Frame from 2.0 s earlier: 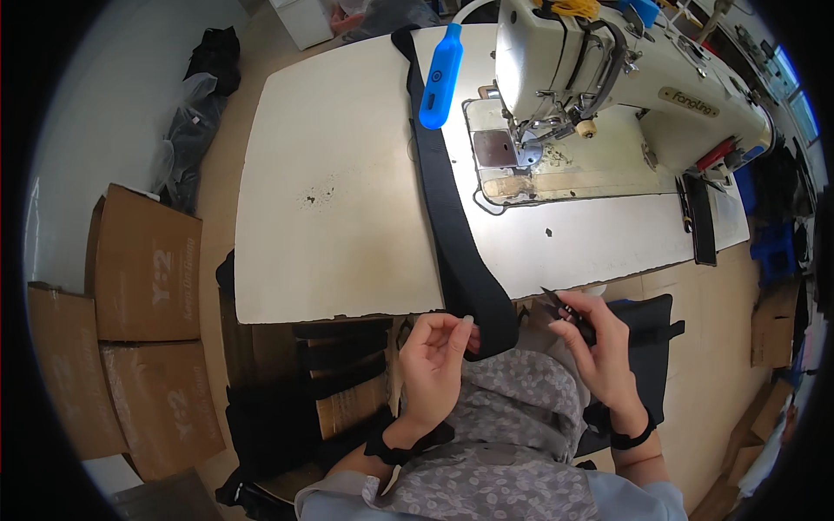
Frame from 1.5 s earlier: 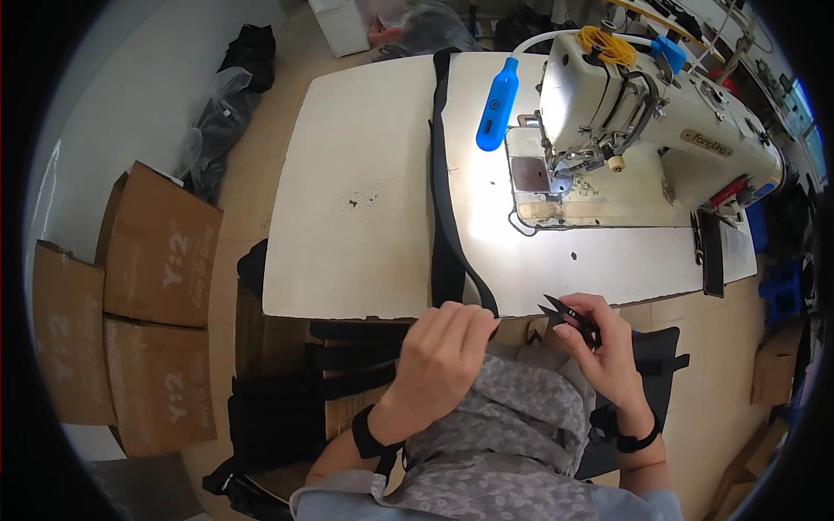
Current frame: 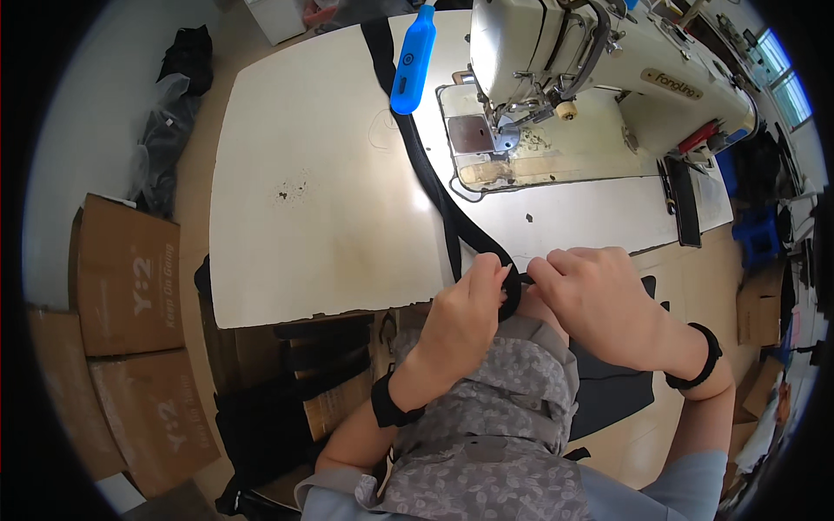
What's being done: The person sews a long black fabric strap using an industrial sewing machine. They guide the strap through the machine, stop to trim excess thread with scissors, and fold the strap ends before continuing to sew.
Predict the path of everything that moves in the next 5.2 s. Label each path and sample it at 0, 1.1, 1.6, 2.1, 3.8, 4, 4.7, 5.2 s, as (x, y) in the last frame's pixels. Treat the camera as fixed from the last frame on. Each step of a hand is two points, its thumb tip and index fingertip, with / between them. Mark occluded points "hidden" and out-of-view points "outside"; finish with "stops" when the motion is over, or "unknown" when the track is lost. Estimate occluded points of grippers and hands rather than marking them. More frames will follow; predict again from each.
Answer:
long black fabric strap: (450, 218) (408, 145) (474, 199) (410, 215) (300, 385) (411, 397) (532, 276) (528, 253)
black thread snips: (526, 277) (639, 155) stops
left hand: (500, 272)/(492, 274) (457, 231)/(434, 221) (510, 354)/(484, 317) (370, 142)/(384, 145) unknown
right hand: (560, 296)/(556, 277) (585, 174)/(590, 146) (497, 304)/(478, 277) (589, 379)/(585, 366) (468, 342)/(466, 335) (443, 344)/(431, 325) (558, 239)/(546, 237) (549, 240)/(547, 232)

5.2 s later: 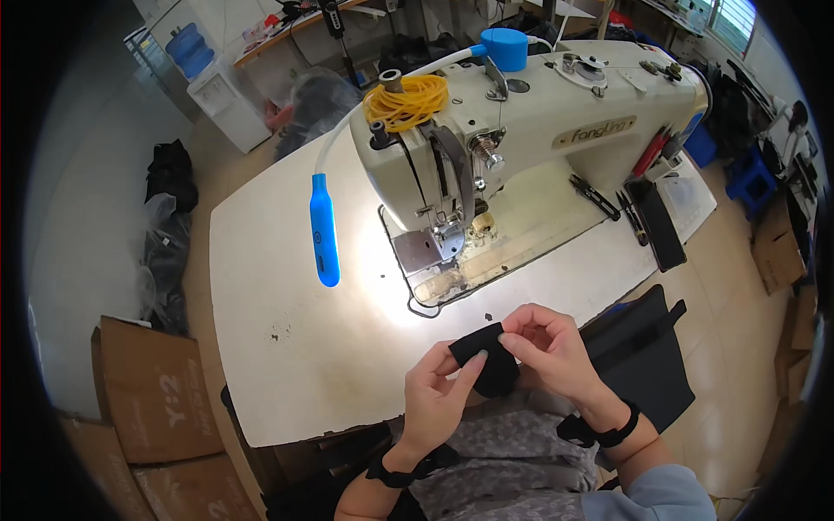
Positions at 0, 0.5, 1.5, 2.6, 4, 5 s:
long black fabric strap: (486, 357) (488, 363) (487, 406) (501, 429) (506, 415) (500, 407)
left hand: (478, 357)/(478, 343) (480, 364)/(477, 348) (473, 379)/(494, 384) (490, 402)/(492, 387) (493, 411)/(501, 390) (503, 420)/(500, 394)
right hand: (502, 340)/(500, 332) (503, 344)/(501, 337) (506, 389)/(508, 380) (503, 410)/(509, 397) (516, 392)/(515, 377) (526, 393)/(520, 385)

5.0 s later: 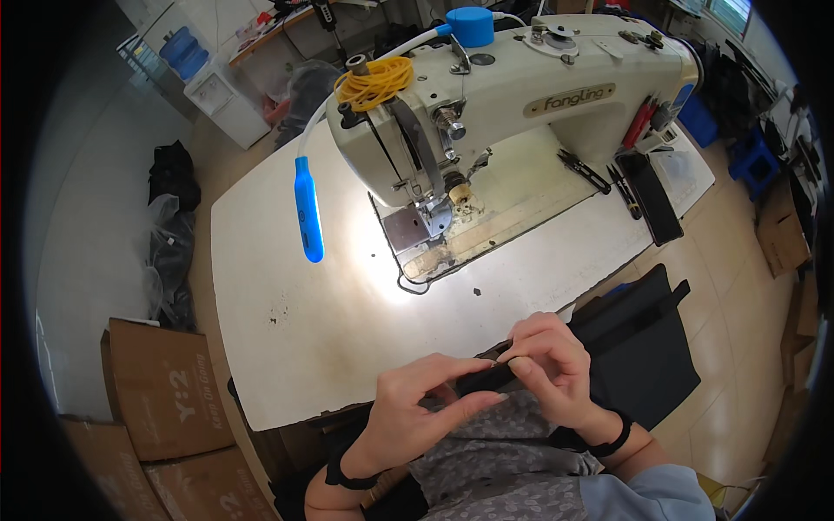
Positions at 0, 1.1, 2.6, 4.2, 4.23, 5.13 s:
long black fabric strap: (485, 380) (479, 351) (455, 298) stops
left hand: (488, 394)/(484, 367) (473, 311)/(468, 302) (430, 235)/(423, 233) (423, 227)/(414, 226) stops
right hand: (511, 366)/(504, 357) (504, 370)/(467, 327) (460, 311)/(464, 266) (454, 306)/(458, 265) stops

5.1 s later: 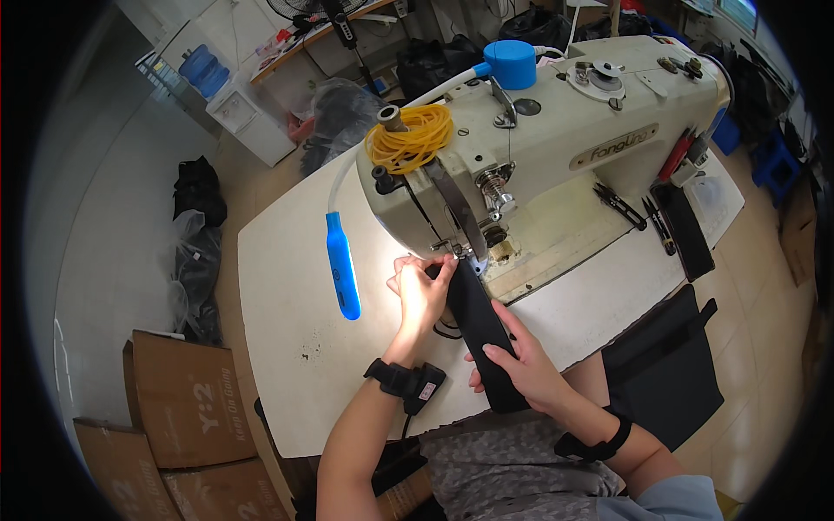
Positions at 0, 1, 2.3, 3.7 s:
left hand: (454, 261)/(446, 263) (452, 271)/(436, 255) (488, 345)/(472, 305) unknown
right hand: (488, 348)/(492, 304) (489, 347)/(494, 302) (532, 319)/(526, 304) (478, 245)/(485, 248)

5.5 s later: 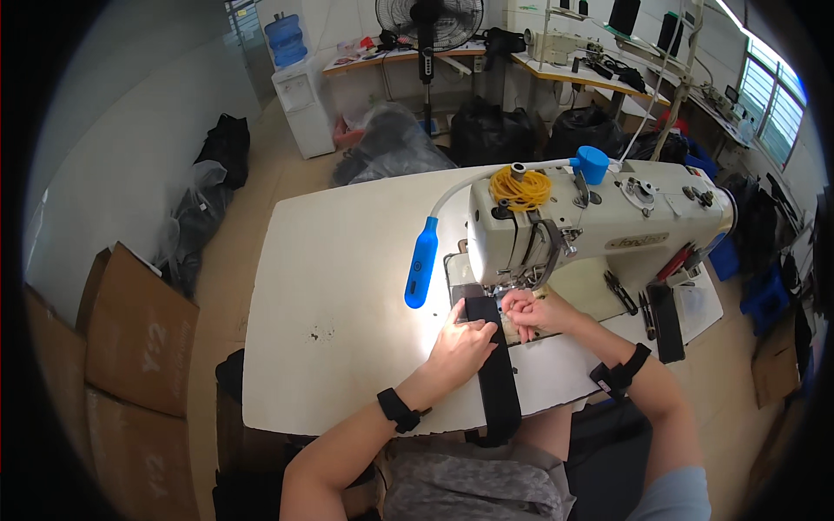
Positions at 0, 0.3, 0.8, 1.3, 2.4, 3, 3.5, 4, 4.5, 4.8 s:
long black fabric strap: (496, 371) (497, 372) (499, 372) (498, 373) (491, 380) (489, 374) (484, 376) stops
left hand: (492, 346)/(492, 329) (491, 347)/(488, 331) (493, 348)/(490, 333) (492, 348)/(487, 336) (489, 344)/(488, 324) (473, 297)/(459, 300) (471, 296)/(457, 290) (468, 297)/(455, 288) (475, 296)/(459, 289) (468, 301)/(458, 295)
right hand: (512, 316)/(507, 317) (513, 322)/(508, 320) (519, 330)/(515, 325) (537, 331)/(537, 326) (503, 441)/(495, 434) (501, 439)/(516, 395) (498, 435)/(514, 393) stops

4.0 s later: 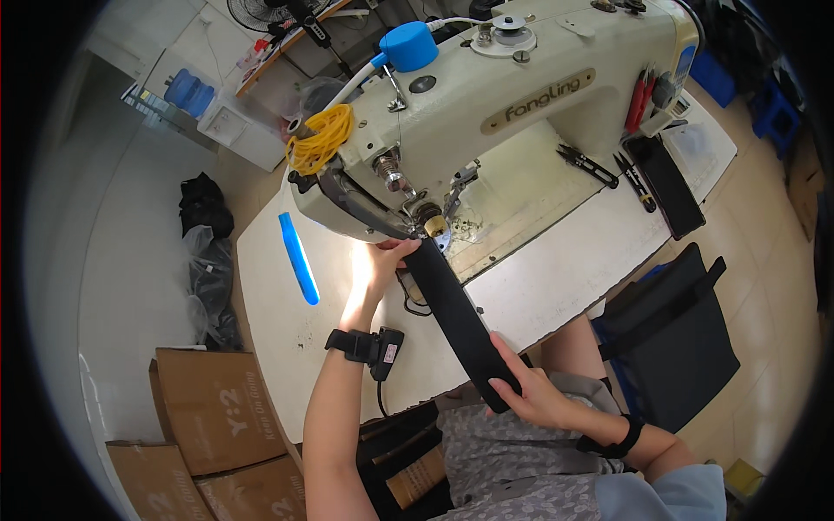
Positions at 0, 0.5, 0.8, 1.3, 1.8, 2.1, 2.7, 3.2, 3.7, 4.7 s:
long black fabric strap: (460, 323) (463, 319) (463, 323) (476, 322) (477, 314) (479, 316) (475, 316) (472, 311) (465, 318) (463, 318)
left hand: (418, 243)/(403, 238) (424, 238)/(408, 237) (424, 245)/(412, 243) (476, 317)/(438, 269) (485, 331)/(440, 270) (488, 329)/(441, 270) (483, 330)/(436, 258) (429, 246)/(422, 241) (423, 247)/(417, 241) (418, 255)/(418, 245)
right hand: (494, 385)/(493, 334) (496, 382)/(499, 330) (497, 379)/(500, 328) (503, 377)/(505, 327) (480, 268)/(476, 249) (459, 242)/(465, 228) (468, 264)/(454, 245) (474, 281)/(448, 260) stops

